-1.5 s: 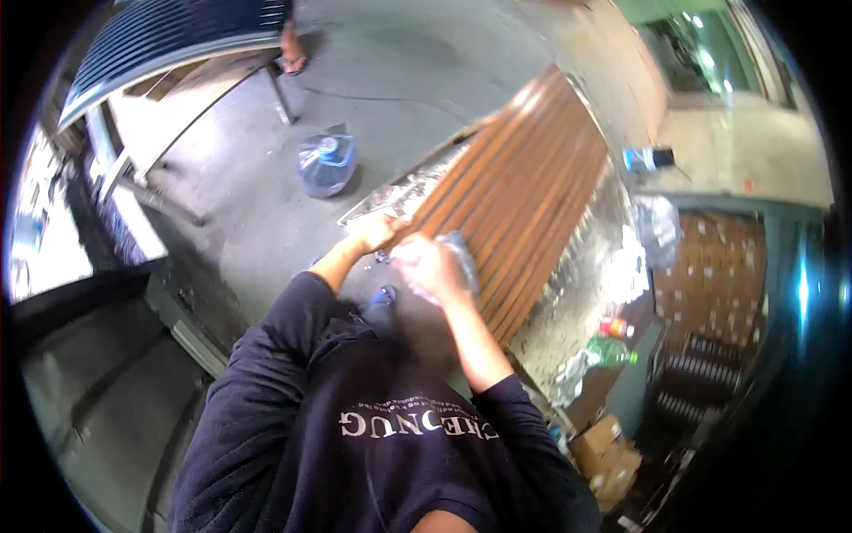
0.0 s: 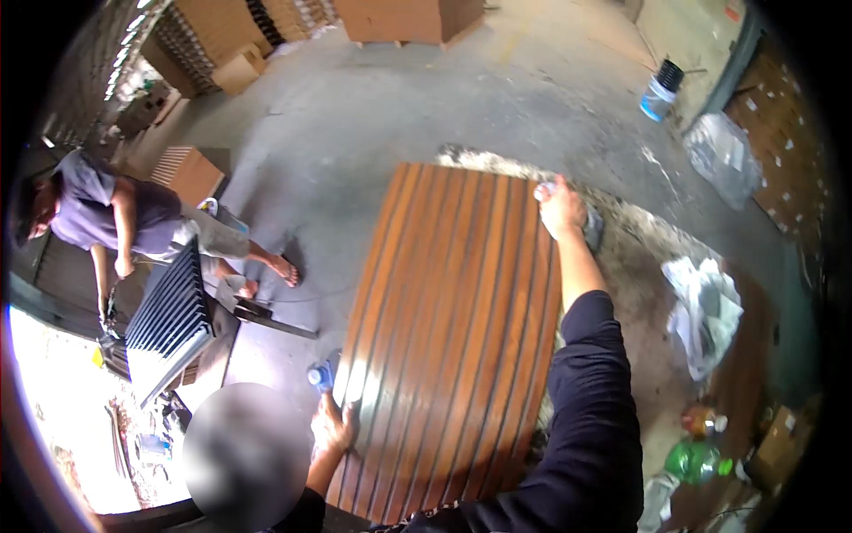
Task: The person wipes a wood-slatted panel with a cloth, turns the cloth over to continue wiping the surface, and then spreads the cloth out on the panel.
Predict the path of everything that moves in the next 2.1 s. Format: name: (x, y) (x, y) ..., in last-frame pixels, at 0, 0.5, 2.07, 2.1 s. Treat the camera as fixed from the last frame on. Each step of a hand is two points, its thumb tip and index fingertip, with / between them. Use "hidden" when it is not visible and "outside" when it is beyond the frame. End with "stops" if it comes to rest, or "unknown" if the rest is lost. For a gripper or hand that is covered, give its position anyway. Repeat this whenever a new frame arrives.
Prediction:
wood-slatted panel: (446, 333) (444, 353) (450, 369) (448, 362)
light gray wiping cloth: (566, 209) (562, 267) (552, 292) (550, 271)
left hand: (349, 405)/(326, 387) (342, 388)/(328, 380) (368, 411)/(335, 380) (367, 414)/(335, 382)
right hand: (542, 188)/(558, 182) (543, 240)/(558, 230) (527, 285)/(531, 276) (530, 259)/(533, 251)

